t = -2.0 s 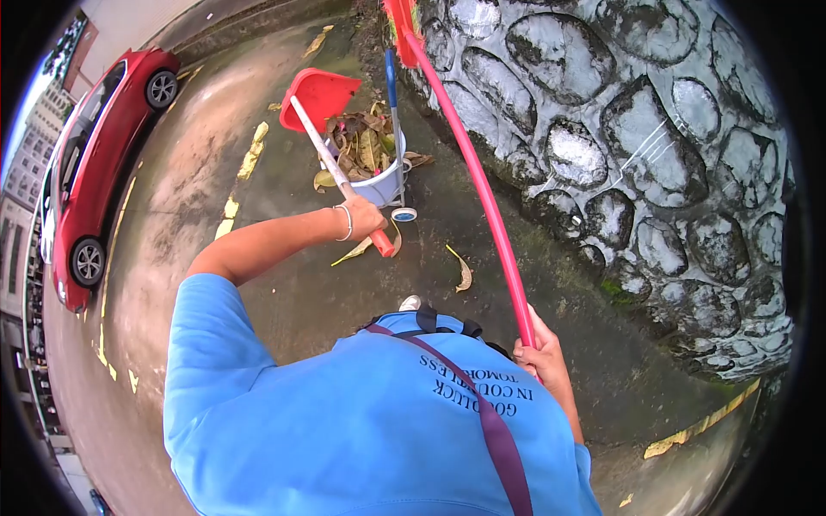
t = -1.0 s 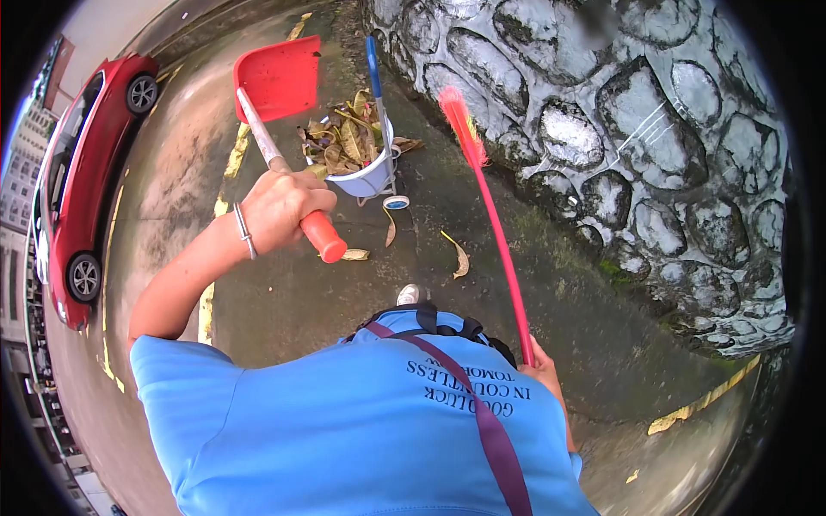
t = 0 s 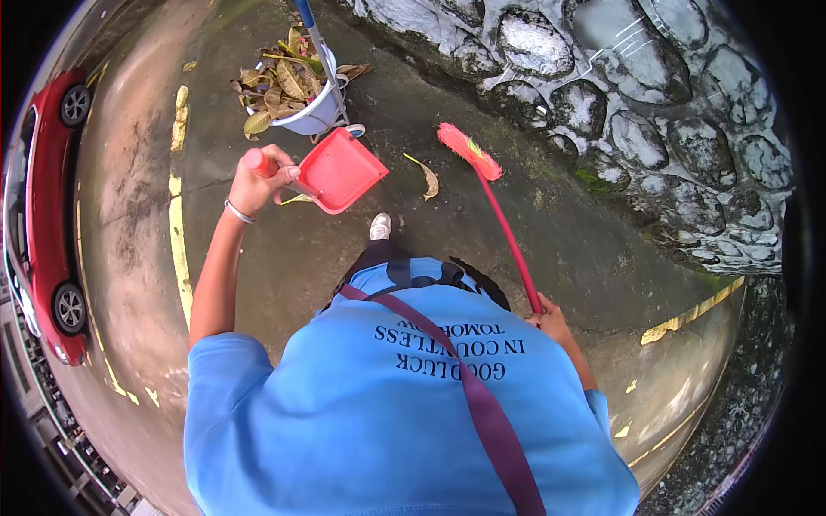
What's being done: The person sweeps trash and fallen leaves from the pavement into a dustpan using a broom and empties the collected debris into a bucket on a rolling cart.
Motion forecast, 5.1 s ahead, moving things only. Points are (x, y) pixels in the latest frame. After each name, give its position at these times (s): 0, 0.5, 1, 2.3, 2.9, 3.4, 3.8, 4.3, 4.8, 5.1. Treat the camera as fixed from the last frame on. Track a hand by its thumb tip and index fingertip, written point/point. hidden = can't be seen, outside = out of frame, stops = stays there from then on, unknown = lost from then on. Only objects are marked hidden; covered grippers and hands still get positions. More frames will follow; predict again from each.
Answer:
red long-handled dustpan: (341, 170) (365, 162) (341, 156) (263, 223) (245, 266) (244, 271) (222, 284) (149, 281) (79, 171) (176, 88)
red broom: (493, 204) (438, 171) (385, 159) (305, 182) (239, 273) (254, 282) (202, 274) (338, 236) (438, 223) (451, 214)
curved tan leaf: (429, 179) (429, 179) (353, 195) (292, 247) hidden hidden hidden hidden hidden hidden
narrow brown leaf: (349, 161) (349, 161) hidden hidden hidden hidden (275, 237) (199, 232) (180, 93) hidden
long yellowish leaf: (299, 197) (299, 197) (299, 197) (299, 197) (262, 255) (285, 252) (265, 261) (184, 263) (120, 140) (233, 79)
left hand: (298, 170)/(289, 169) (359, 168)/(353, 166) (300, 187)/(298, 188) (230, 248)/(228, 249) (237, 277)/(234, 278) (241, 288)/(239, 287) (212, 300)/(211, 300) (118, 299)/(119, 297) (87, 242)/(80, 243) (216, 181)/(211, 174)
right hand: (530, 320)/(537, 292) (470, 278)/(480, 251) (480, 294)/(483, 255) (378, 247)/(377, 219) (334, 356)/(328, 323) (323, 348)/(319, 319) (268, 345)/(283, 318) (389, 324)/(389, 294) (484, 327)/(492, 300) (491, 322)/(493, 301)

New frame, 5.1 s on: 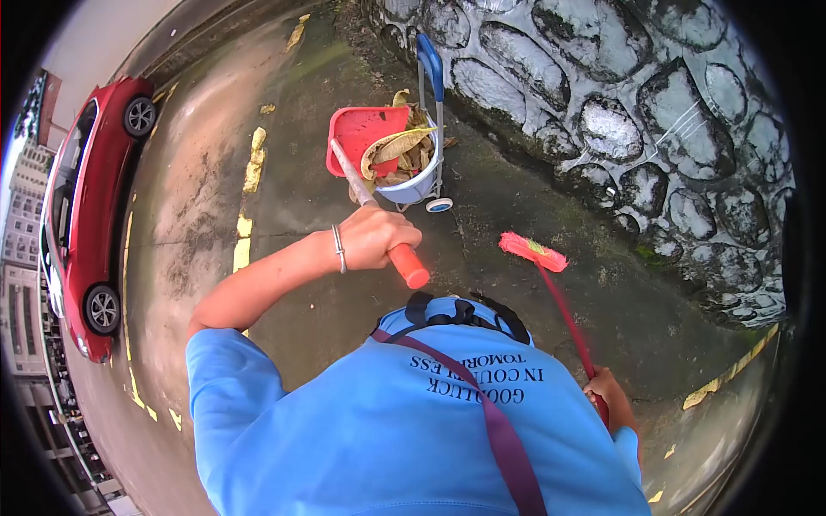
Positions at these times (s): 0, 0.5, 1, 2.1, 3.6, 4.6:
red long-handled dustpan: (365, 139) (356, 75) (442, 164) hidden (324, 118) (333, 87)
red broom: (558, 297) (562, 291) (561, 280) hidden (438, 114) (399, 57)
blue-handled rolling cart with bucket: (407, 161) (407, 161) (407, 161) hidden (310, 240) (307, 233)
long yellowish leaf: (399, 144) (447, 126) (447, 126) hidden hidden hidden
left hand: (405, 254)/(404, 246) (376, 198)/(377, 181) (298, 79)/(287, 84) unknown
right hand: (586, 391)/(587, 373) (595, 388)/(595, 369) (602, 377)/(600, 357) unknown

